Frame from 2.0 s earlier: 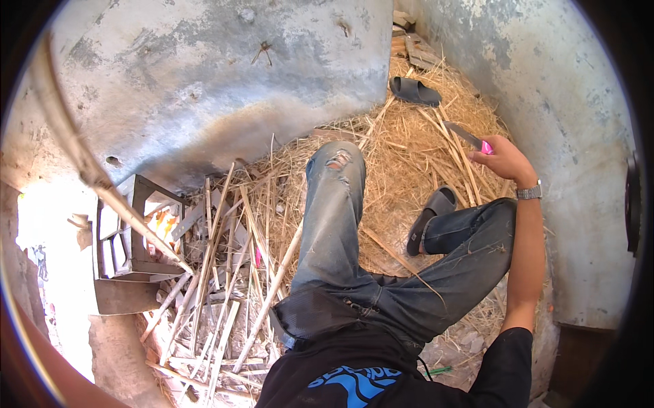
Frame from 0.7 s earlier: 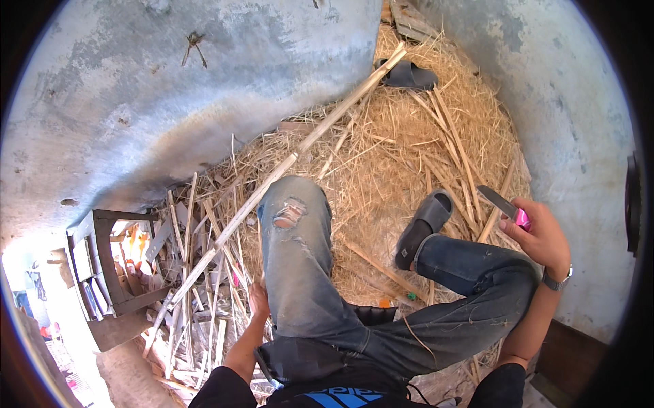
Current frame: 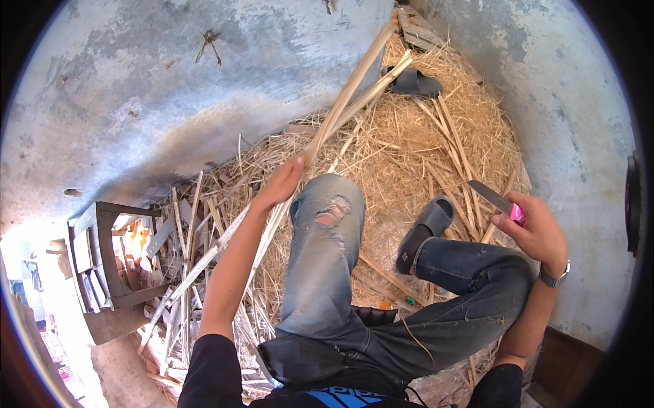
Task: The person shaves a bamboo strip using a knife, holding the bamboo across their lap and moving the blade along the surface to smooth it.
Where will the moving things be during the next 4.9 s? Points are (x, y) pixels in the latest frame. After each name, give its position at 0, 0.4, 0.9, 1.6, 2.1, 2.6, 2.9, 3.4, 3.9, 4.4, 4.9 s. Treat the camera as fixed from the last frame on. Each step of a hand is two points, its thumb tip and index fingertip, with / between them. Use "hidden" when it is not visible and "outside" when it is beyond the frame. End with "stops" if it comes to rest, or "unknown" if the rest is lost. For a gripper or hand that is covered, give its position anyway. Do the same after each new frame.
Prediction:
knife with pink handle: (498, 201) (508, 209) (510, 201) (512, 204) (501, 211) (493, 214) (510, 196) (547, 182) (547, 234) (514, 224) (503, 191)
wide pale bamboo strip: (218, 224) (218, 224) (236, 254) (230, 256) (242, 344) (183, 290) (335, 103) (508, 188) (492, 235) (465, 227) (453, 204)
medium bamboo strip: (310, 153) (304, 213) (406, 187) stops
left hand: (305, 168)/(304, 161) (263, 259)/(247, 246) (268, 304)/(259, 306) (249, 308)/(248, 306) (231, 392)/(223, 390) (174, 367)/(176, 373) (259, 226)/(264, 236) (420, 241)/(422, 244) (234, 231)/(222, 215) (327, 287)/(318, 273) (327, 288)/(323, 276)
right hand: (495, 221)/(511, 218) (503, 225)/(516, 223) (505, 218)/(515, 216) (506, 221)/(522, 223) (497, 231)/(513, 228) (495, 232)/(508, 231) (504, 215)/(512, 219) (518, 195)/(508, 197) (546, 197)/(534, 210) (490, 223)/(478, 228) (504, 215)/(494, 224)

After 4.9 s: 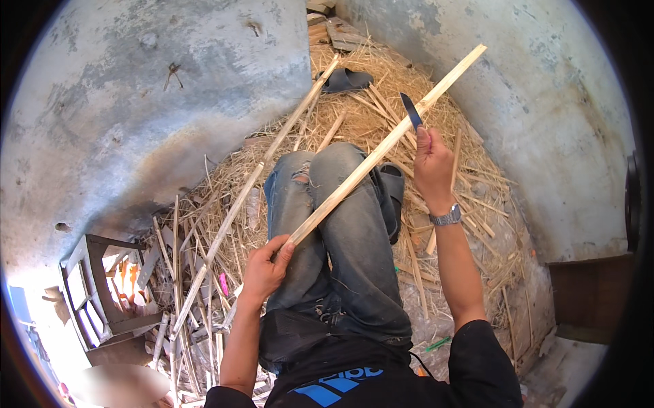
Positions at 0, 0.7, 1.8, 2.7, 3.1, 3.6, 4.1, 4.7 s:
knife with pink handle: (414, 115) (379, 134) (357, 179) (370, 224) (536, 208) (330, 192) (494, 163) (462, 135)
wide pale bamboo strip: (384, 149) (377, 147) (380, 148) (379, 147) (378, 143) (370, 138) (375, 145) (373, 144)
right hand: (421, 131)/(421, 148) (388, 142)/(389, 159) (365, 183)/(375, 197) (367, 240)/(381, 245) (520, 205)/(517, 212) (329, 209)/(347, 211) (470, 167)/(471, 170) (441, 140)/(441, 146)

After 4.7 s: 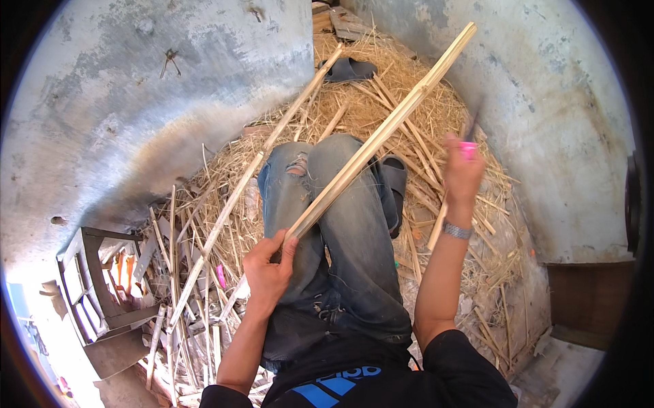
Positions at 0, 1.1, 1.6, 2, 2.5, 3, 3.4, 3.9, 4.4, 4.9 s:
knife with pink handle: (471, 131) (509, 186) (447, 197) (399, 205) (497, 204) (431, 159) (432, 160) (416, 156) (519, 199) (380, 154)
wide pale bamboo strip: (379, 137) (370, 122) (378, 116) (423, 121) (371, 99) (420, 118) (388, 111) (391, 107) (363, 110) (356, 131)
left hand: (294, 240)/(285, 231) (309, 232)/(311, 232) (336, 211)/(338, 209) (353, 214)/(352, 207) (303, 199)/(298, 191) (319, 221)/(312, 212) (311, 219)/(305, 212) (309, 221)/(303, 213) (311, 217)/(305, 206) (305, 250)/(294, 225)
right hand: (449, 135)/(448, 141) (489, 197)/(485, 203) (419, 210)/(416, 207) (373, 219)/(376, 224) (466, 202)/(472, 196) (399, 162)/(399, 164) (401, 175)/(402, 180) (384, 170)/(383, 172) (503, 198)/(492, 199) (397, 162)/(391, 181)

